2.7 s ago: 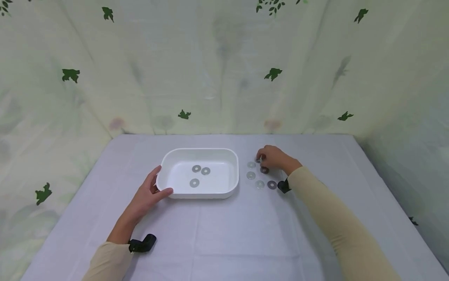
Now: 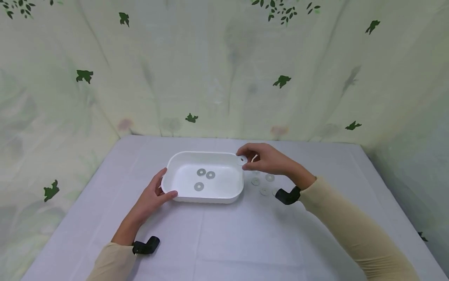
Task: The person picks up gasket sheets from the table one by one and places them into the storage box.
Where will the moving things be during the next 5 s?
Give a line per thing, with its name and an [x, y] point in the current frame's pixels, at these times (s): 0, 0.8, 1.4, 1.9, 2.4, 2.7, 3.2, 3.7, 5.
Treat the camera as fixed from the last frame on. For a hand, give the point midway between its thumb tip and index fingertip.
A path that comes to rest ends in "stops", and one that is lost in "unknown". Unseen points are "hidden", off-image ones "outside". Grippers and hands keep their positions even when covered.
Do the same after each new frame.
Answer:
metal washer: [242, 160] [219, 174] [217, 173] [214, 187] stops
metal washer: [269, 177] [269, 177] [269, 177] [269, 177] [269, 177] [269, 177] [271, 175] [271, 175] [274, 164]
right hand: [234, 162] [212, 176] [209, 175] [206, 171] [245, 165] [265, 172] [263, 176] [264, 176] [266, 166]

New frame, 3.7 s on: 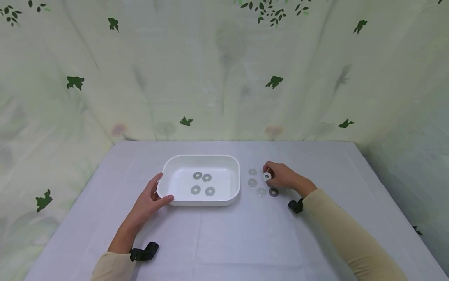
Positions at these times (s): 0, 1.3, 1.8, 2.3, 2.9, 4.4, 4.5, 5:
metal washer: [267, 176] [269, 165] [265, 159] [256, 149] [236, 152] [219, 158] [219, 158] [219, 173]
right hand: [259, 177] [261, 166] [257, 161] [248, 150] [228, 153] [211, 160] [210, 160] [212, 156]

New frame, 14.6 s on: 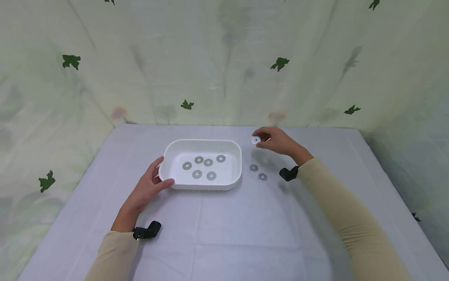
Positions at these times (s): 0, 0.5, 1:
right hand: [249, 142] [240, 139] unknown

